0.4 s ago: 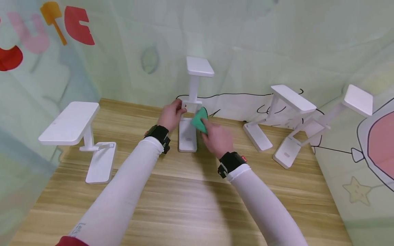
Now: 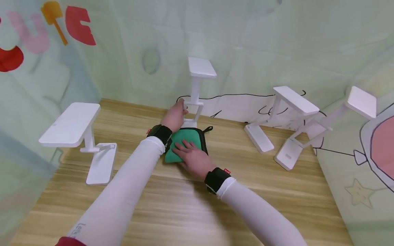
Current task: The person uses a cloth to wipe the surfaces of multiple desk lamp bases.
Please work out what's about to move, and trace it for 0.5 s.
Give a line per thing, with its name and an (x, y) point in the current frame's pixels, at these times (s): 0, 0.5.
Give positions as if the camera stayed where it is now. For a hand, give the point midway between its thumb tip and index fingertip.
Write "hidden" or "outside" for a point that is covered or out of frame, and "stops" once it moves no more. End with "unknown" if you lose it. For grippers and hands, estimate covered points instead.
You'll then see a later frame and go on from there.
green cloth with black trim: (186, 144) (186, 133)
right hand: (181, 154) (183, 137)

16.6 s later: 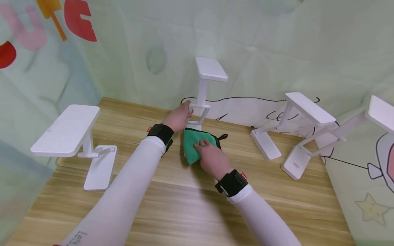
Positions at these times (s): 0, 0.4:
green cloth with black trim: (199, 145) (199, 153)
right hand: (203, 149) (201, 157)

